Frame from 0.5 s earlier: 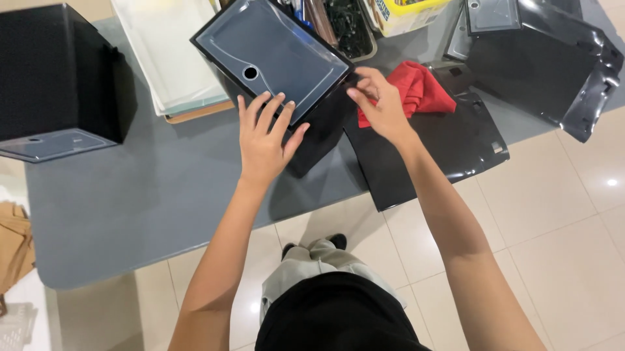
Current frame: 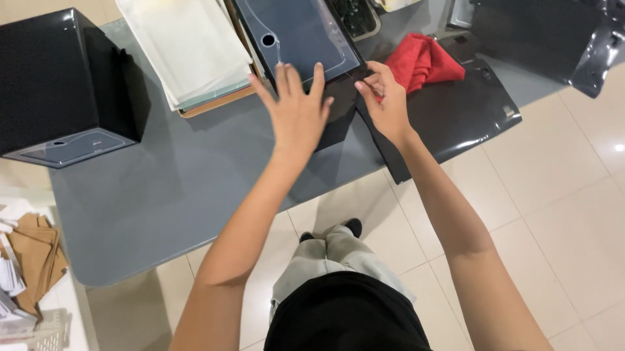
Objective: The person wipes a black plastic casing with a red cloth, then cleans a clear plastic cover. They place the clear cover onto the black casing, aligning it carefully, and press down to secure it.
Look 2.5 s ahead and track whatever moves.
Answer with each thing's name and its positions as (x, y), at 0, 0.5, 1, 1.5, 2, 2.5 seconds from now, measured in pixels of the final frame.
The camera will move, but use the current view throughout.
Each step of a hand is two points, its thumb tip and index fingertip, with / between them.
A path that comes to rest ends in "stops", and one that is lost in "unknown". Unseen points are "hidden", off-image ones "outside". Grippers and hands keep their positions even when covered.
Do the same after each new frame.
black plastic box with clear cover: (298, 54) (316, 51) (315, 55) (317, 57) (311, 59) (302, 64)
left hand: (336, 99)/(321, 62) (344, 88)/(329, 64) (344, 87)/(336, 62) (345, 89)/(336, 66) (363, 86)/(333, 70) (328, 105)/(307, 80)
right hand: (358, 86)/(364, 63) (363, 86)/(366, 82) (360, 91)/(363, 86) (358, 93)/(360, 87) (358, 97)/(358, 92) (342, 105)/(335, 89)

